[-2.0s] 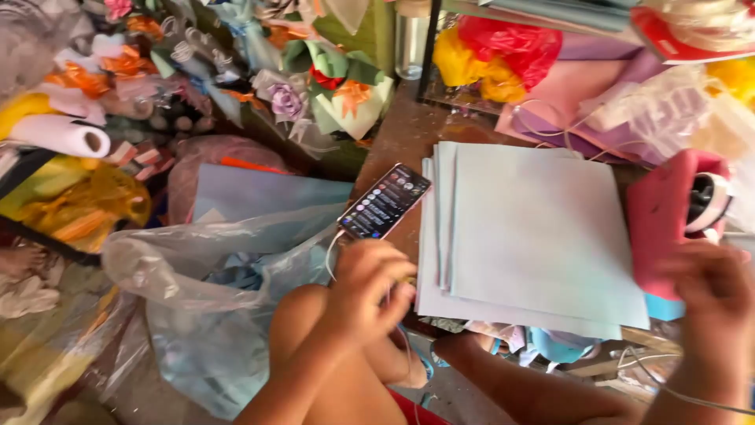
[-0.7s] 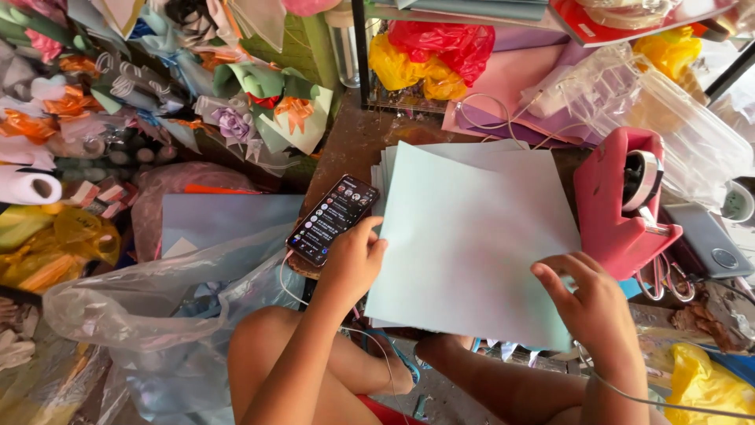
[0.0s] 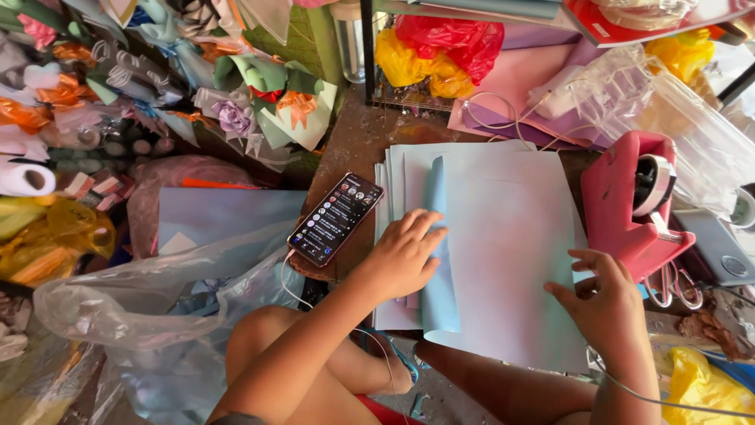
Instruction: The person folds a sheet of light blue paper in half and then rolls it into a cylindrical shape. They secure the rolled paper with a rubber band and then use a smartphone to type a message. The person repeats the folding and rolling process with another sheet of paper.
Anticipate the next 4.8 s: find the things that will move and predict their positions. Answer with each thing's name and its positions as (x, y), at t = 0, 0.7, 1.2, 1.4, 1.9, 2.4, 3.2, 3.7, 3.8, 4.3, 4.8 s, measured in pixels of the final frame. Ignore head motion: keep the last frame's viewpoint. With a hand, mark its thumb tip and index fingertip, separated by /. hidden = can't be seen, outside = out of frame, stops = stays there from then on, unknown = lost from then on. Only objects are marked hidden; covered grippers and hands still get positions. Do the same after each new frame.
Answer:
light blue paper sheet: (501, 260) (490, 265) (487, 263) (488, 261) (487, 260) (487, 259) (489, 261) stops
left hand: (436, 257)/(443, 232) (468, 254)/(470, 232) (472, 260)/(477, 228) (474, 261)/(481, 220) (478, 261)/(485, 218) (477, 249)/(483, 220) (485, 243)/(488, 204) (490, 229)/(490, 209) (489, 229)/(488, 208) (489, 238)/(488, 208) (487, 238)/(494, 206)
right hand: (553, 289)/(573, 258) (508, 277)/(506, 243) (493, 273)/(497, 225) (492, 273)/(497, 222) (488, 271)/(495, 217) (487, 271)/(494, 216) (487, 271)/(495, 217) (491, 271)/(495, 219) (491, 271)/(496, 219) (509, 251)/(514, 208) outside

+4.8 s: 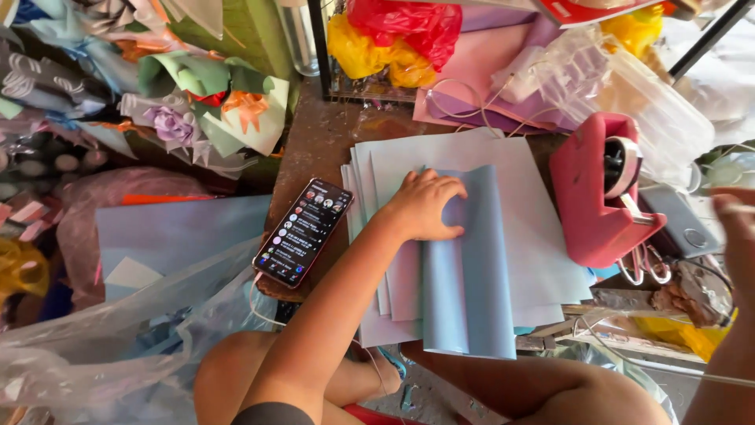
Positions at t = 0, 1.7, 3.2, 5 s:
left hand: (461, 232)/(464, 198) (465, 231)/(474, 174) (463, 230)/(467, 152) (465, 220)/(470, 155)

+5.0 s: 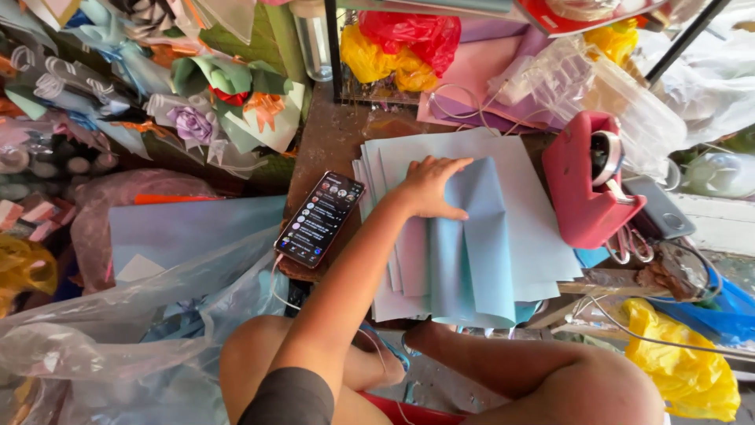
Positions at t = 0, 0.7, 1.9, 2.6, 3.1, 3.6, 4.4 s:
light blue paper sheet: (470, 242) (484, 353) (510, 255) (489, 262) (475, 253) (474, 256) (471, 262)
left hand: (469, 216)/(472, 159) (487, 254)/(478, 228) (397, 252)/(403, 250) (342, 253)/(384, 238) (367, 232)/(406, 232) (364, 234)/(408, 234) (344, 251)/(365, 239)
right hand: (574, 395)/(624, 388) (524, 295)/(526, 292) (606, 264)/(608, 244) (581, 274)/(582, 265) (587, 263)/(616, 250) (493, 294)/(473, 214) (484, 276)/(492, 259)

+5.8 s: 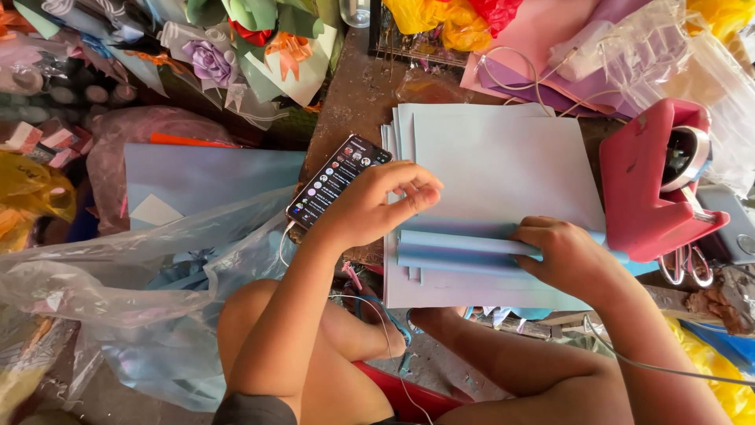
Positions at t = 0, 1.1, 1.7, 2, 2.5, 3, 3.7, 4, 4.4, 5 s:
light blue paper sheet: (505, 251) (505, 248) (498, 250) (501, 248) (500, 251) (518, 254) (514, 254) (518, 252) stops
left hand: (443, 206)/(444, 200) (458, 252)/(459, 247) (455, 251)/(456, 245) (464, 245)/(469, 242) (474, 312)/(455, 241) (470, 313)/(446, 252) (435, 266)/(432, 249) stops
right hand: (522, 259)/(515, 246) (514, 261)/(516, 246) (498, 252)/(508, 222) (495, 255)/(507, 223) (491, 255)/(509, 223) (451, 254)/(455, 249) (447, 272)/(456, 250) stops

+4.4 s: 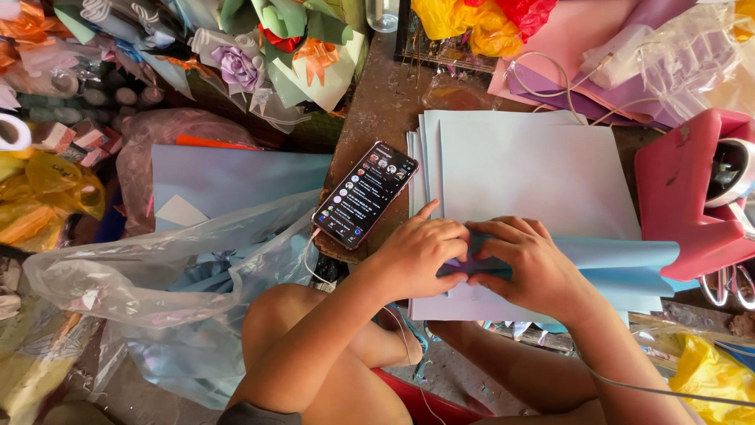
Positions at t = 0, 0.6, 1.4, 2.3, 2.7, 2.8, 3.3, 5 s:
light blue paper sheet: (552, 266) (553, 265) (557, 262) (556, 261) (564, 262) (566, 262) (568, 268) hidden
left hand: (461, 278)/(457, 261) (460, 277)/(456, 260) (461, 276)/(457, 259) (460, 278)/(457, 257) (460, 270)/(456, 256) (461, 266)/(457, 254) (413, 269)/(415, 262) outside/(727, 248)
right hand: (478, 283)/(484, 262) (476, 285)/(483, 261) (473, 282)/(482, 260) (477, 279)/(481, 262) (474, 259)/(478, 252) (476, 254)/(483, 247) (480, 245)/(491, 251) unknown

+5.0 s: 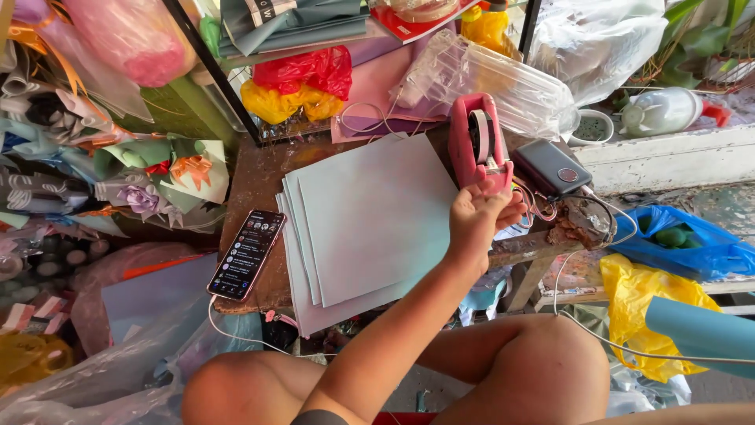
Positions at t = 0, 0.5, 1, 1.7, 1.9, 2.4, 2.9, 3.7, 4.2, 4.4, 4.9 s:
light blue paper sheet: hidden hidden outside (312, 392) (312, 385) (328, 363) (336, 366) (305, 348) (312, 361) (314, 348) (307, 355)
strip of clear tape: (490, 169) (492, 177) (412, 366) (311, 359) (321, 350) (329, 334) (327, 331) (326, 320) (322, 322) hidden hidden
left hand: (508, 190)/(493, 185) (499, 186)/(498, 192) (454, 368)/(459, 373) (283, 374)/(269, 389) (285, 359)/(276, 365) (296, 338)/(299, 338) (311, 326)/(300, 321) (290, 329)/(303, 317) (308, 318)/(323, 309) (310, 321)/(307, 324) (286, 332)/(296, 315)

